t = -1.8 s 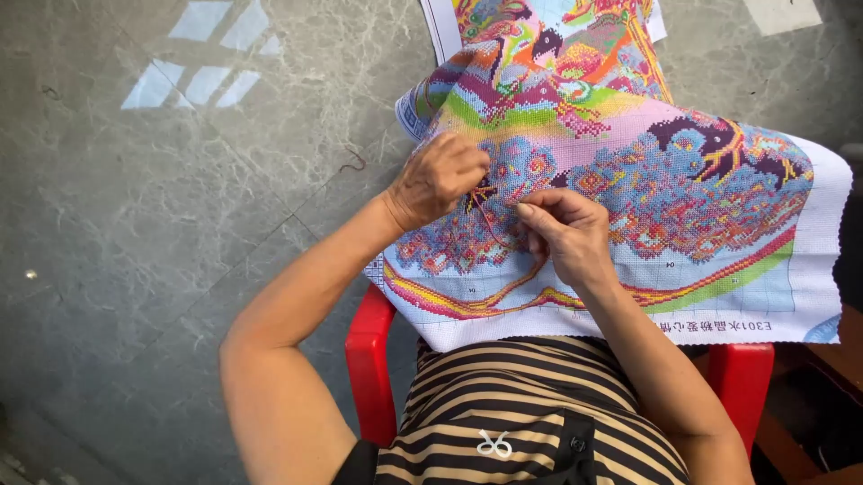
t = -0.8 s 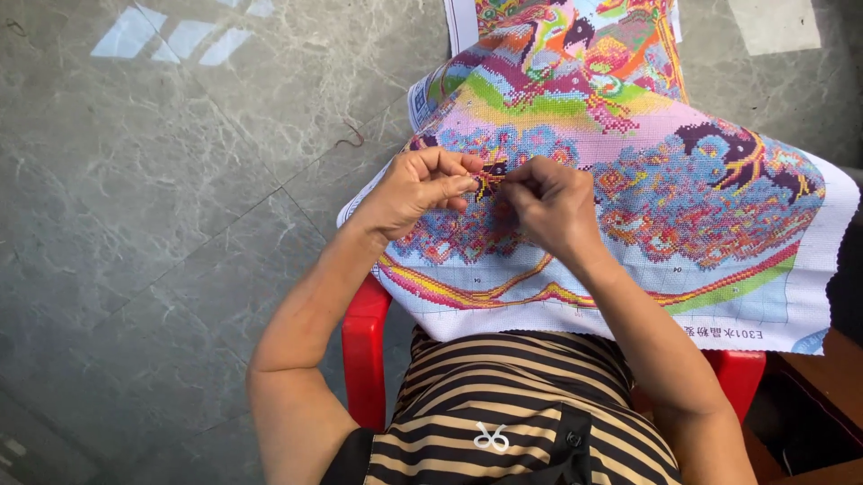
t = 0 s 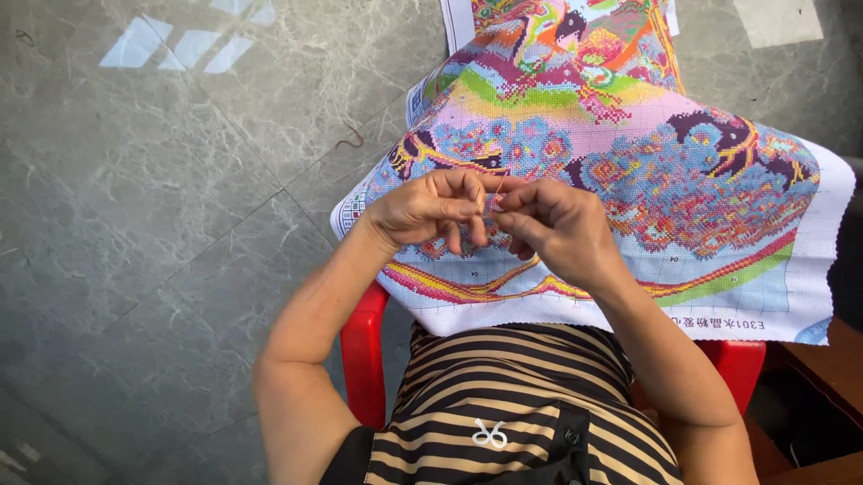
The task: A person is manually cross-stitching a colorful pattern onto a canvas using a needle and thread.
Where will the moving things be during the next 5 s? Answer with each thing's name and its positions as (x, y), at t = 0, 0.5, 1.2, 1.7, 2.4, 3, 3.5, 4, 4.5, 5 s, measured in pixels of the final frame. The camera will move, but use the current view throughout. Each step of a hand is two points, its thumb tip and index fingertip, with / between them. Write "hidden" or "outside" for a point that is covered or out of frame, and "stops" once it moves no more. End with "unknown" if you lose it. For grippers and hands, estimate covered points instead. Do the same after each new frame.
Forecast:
small blue needle threader: hidden (567, 196) (628, 217) (632, 218) (628, 216) (625, 216) (624, 213) (622, 207) (625, 225) (623, 229)
sewing needle with pink thread: (494, 202) (547, 191) (614, 208) (617, 209) (612, 208) (613, 210) stops
left hand: (480, 208)/(476, 210) (523, 186)/(527, 182) (600, 216)/(603, 207) (607, 218)/(609, 205) (603, 218)/(604, 206) (609, 217)/(610, 208) (617, 230)/(625, 230) (613, 221)/(609, 214) (619, 220)/(612, 222) (617, 223)/(611, 224)
right hand: (504, 224)/(507, 212) (579, 206)/(576, 193) (640, 229)/(639, 255) (641, 227)/(643, 256) (638, 229)/(639, 259) (633, 228)/(637, 257) (631, 217)/(631, 236) (630, 215)/(631, 228) (625, 232)/(631, 257) (625, 237)/(627, 264)

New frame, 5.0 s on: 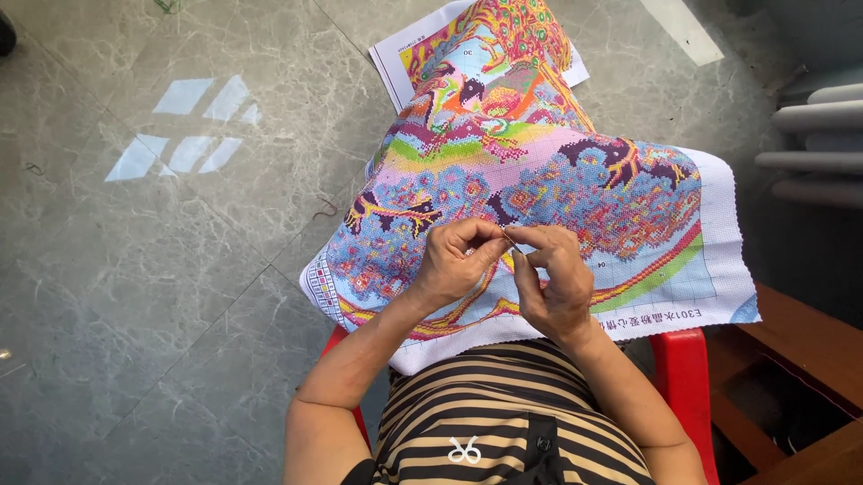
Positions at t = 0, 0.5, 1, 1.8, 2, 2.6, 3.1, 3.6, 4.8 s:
small blue needle threader: (512, 242) (510, 242) (511, 238) (511, 233) (509, 234) (499, 262) (536, 275) (533, 280) (520, 267)
sewing needle with pink thread: (506, 233) (504, 234) (504, 230) (501, 227) (506, 230) (493, 245) (524, 272) (526, 275) (505, 258)
left hand: (509, 238)/(506, 241) (507, 241)/(504, 246) (508, 236)/(506, 247) (464, 233)/(504, 209) (471, 244)/(512, 216) (469, 238)/(508, 215) (527, 304)/(526, 272) (514, 303)/(540, 265) (487, 239)/(492, 248)
right hand: (516, 249)/(522, 270) (514, 250)/(519, 271) (514, 244)/(516, 263) (523, 236)/(538, 255) (521, 232)/(534, 250) (515, 261)/(535, 271) (540, 278)/(558, 295) (548, 287)/(567, 307) (532, 266)/(545, 282)

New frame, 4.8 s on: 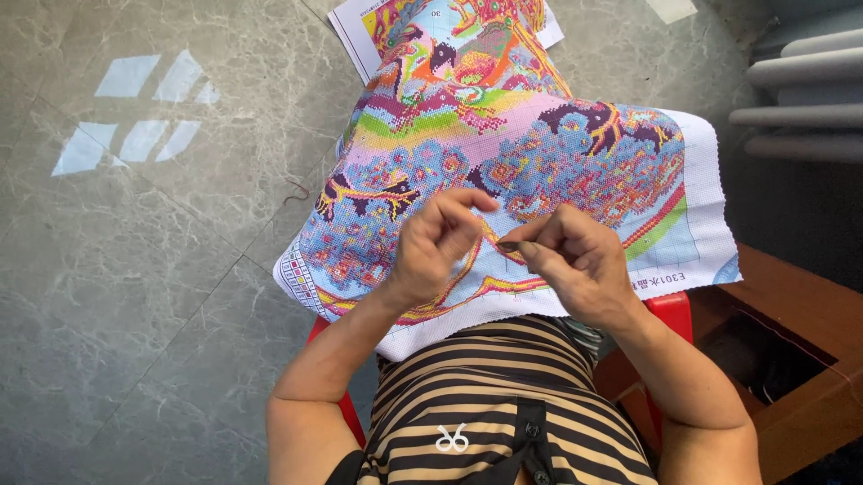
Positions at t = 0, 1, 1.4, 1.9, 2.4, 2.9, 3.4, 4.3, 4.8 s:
small blue needle threader: (508, 247) (525, 253) (521, 250) (519, 249) (520, 247) (519, 250) (505, 244) hidden hidden
sewing needle with pink thread: (492, 238) (513, 253) (513, 250) (511, 252) (509, 252) (506, 251) (496, 243) stops
left hand: (472, 219)/(478, 228) (519, 268)/(520, 261) (515, 263)/(514, 260) (513, 264)/(506, 262) (509, 262)/(501, 266) (501, 255)/(497, 258) (491, 248)/(486, 253) (496, 240)/(496, 244) (504, 244)/(503, 241)
right hand: (521, 245)/(535, 261) (528, 254)/(544, 276) (533, 251)/(548, 265) (532, 250)/(550, 267) (538, 250)/(556, 264) (530, 250)/(545, 266) (516, 246)/(528, 232) (521, 242)/(501, 227) (524, 241)/(498, 230)

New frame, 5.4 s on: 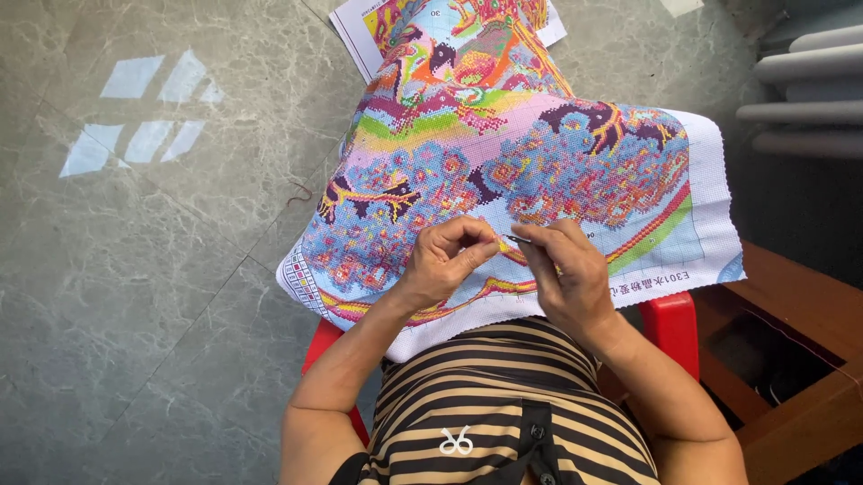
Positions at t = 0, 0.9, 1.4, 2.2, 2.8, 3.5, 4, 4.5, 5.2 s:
colorful cross-stitch canvas: (496, 150) (496, 150) (496, 150) (496, 150) (496, 150) (496, 150) (496, 150) (471, 177) (532, 135)
small blue needle threader: (518, 240) (646, 144) (697, 106) hidden hidden hidden hidden hidden hidden
sewing needle with pink thread: (498, 242) (381, 251) (333, 255) (500, 235) (513, 250) (550, 249) (558, 212) (551, 242) (562, 293)
left hand: (499, 245)/(496, 243) (397, 252)/(404, 249) (330, 262)/(326, 260) (496, 230)/(495, 229) (507, 252)/(507, 252) (464, 236)/(469, 216) (502, 377)/(512, 349) (465, 294)/(461, 267) (527, 244)/(535, 212)
right hand: (527, 242)/(512, 228) (725, 198)/(708, 194) (703, 109)/(712, 109) (519, 242)/(525, 228) (515, 254)/(508, 260) (561, 233)/(564, 239) (578, 189)/(578, 188) (586, 221)/(583, 214) (569, 313)/(555, 307)

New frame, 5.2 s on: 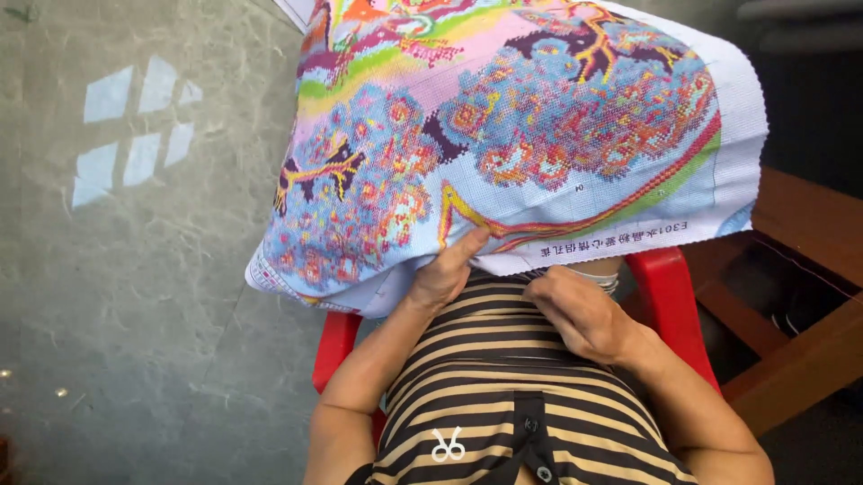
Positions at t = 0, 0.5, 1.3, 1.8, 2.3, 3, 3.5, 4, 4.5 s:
sewing needle with pink thread: (527, 280) (539, 290) (500, 322) (578, 229) (500, 248) (545, 263) (501, 227) stops
left hand: (487, 233)/(494, 196) (502, 239)/(510, 207) (494, 241)/(507, 214) (498, 245)/(510, 216) (499, 245)/(519, 227) (498, 238)/(500, 206) (510, 237)/(511, 203) (516, 244)/(517, 209) (509, 240)/(514, 206)
right hand: (535, 300)/(521, 295) (554, 303)/(540, 302) (518, 350)/(493, 349) (599, 227)/(581, 222) (510, 263)/(494, 260) (561, 273)/(552, 269) (513, 231)/(507, 227) stops

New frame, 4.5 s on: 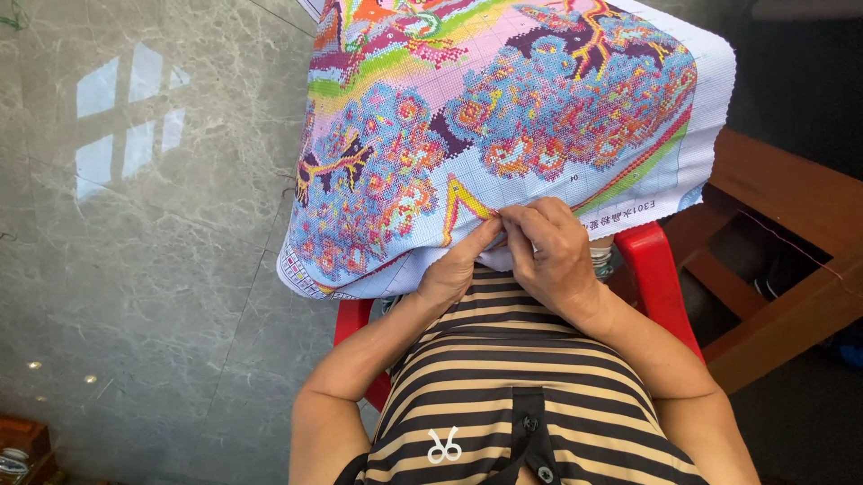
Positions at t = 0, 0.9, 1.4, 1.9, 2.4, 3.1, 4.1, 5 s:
left hand: (507, 226)/(509, 194) (479, 206)/(497, 193) (479, 206)/(497, 195) (482, 205)/(497, 191) (487, 213)/(496, 198) (496, 229)/(504, 201) (487, 231)/(498, 210) (495, 235)/(504, 206)
right hand: (511, 215)/(500, 215) (511, 212)/(503, 215) (510, 212)/(504, 215) (507, 210)/(503, 211) (522, 208)/(516, 206) (508, 233)/(506, 235) (495, 248)/(496, 247) (501, 250)/(504, 251)

